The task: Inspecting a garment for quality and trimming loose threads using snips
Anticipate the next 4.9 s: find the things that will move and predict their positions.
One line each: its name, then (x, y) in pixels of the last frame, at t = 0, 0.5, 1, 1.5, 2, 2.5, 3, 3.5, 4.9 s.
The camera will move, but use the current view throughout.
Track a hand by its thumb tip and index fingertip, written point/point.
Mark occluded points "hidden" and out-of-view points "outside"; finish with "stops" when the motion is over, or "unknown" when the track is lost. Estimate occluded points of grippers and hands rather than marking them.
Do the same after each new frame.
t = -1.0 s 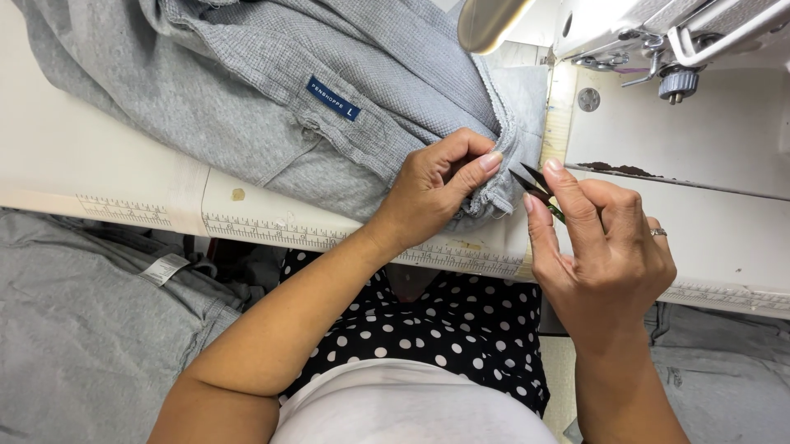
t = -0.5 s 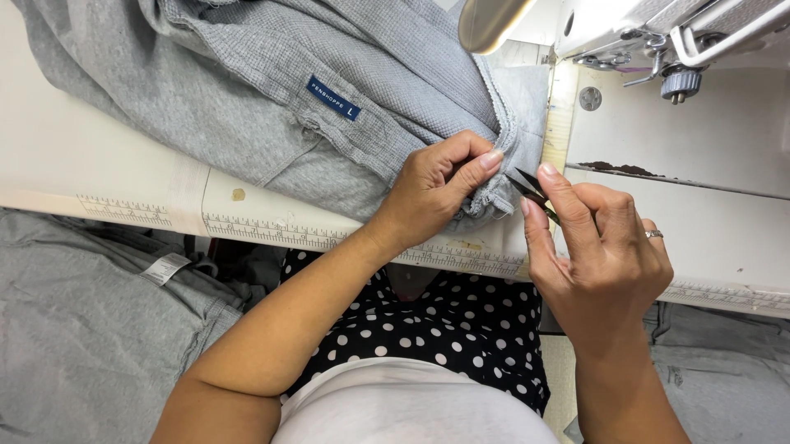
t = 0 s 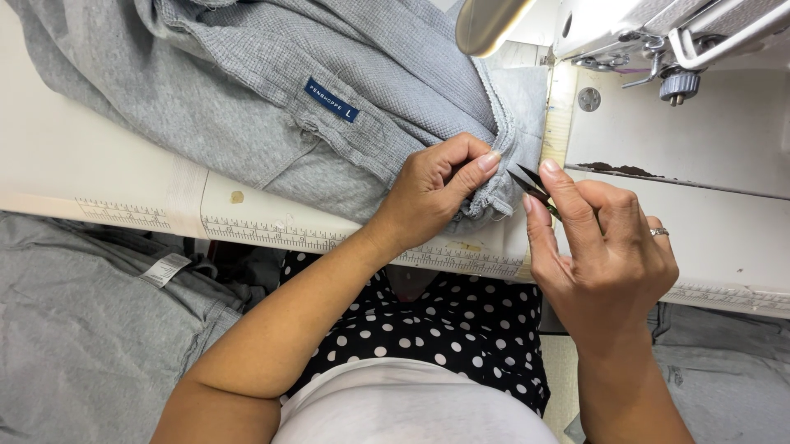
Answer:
gray garment with navy size label: (317, 107) (319, 108) (319, 109) (319, 109) (315, 110) (307, 107) stops
green-handled thread snips: (542, 195) (543, 194) (543, 193) (537, 193) (542, 189) (486, 218) (539, 184) (517, 161) (519, 171)
left hand: (494, 162)/(489, 177) (495, 164)/(490, 179) (494, 164)/(488, 179) (489, 162)/(484, 178) (478, 155)/(481, 145) (462, 143)/(457, 130) (458, 136)/(464, 134) (459, 141)/(460, 149) (478, 174)/(470, 141)
right hand: (538, 184)/(549, 168) (541, 184)/(548, 168) (537, 183)/(547, 163) (527, 183)/(542, 160) (517, 188)/(538, 153) (471, 218)/(486, 181) (514, 182)/(537, 150) (511, 149)/(519, 130) (515, 161)/(518, 141)

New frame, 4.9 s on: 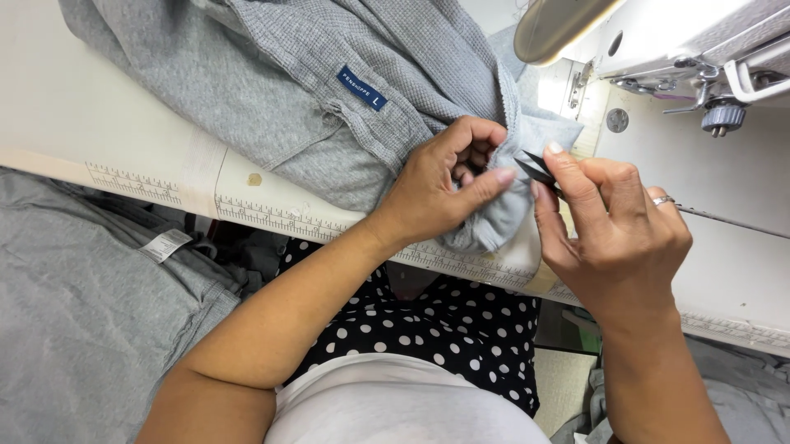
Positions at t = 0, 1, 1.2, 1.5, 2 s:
left hand: (511, 179)/(505, 146) (503, 169)/(509, 133) stops
right hand: (548, 170)/(555, 151) (552, 172)/(555, 153) (556, 171)/(554, 151) (552, 171)/(550, 153) (526, 184)/(545, 149)

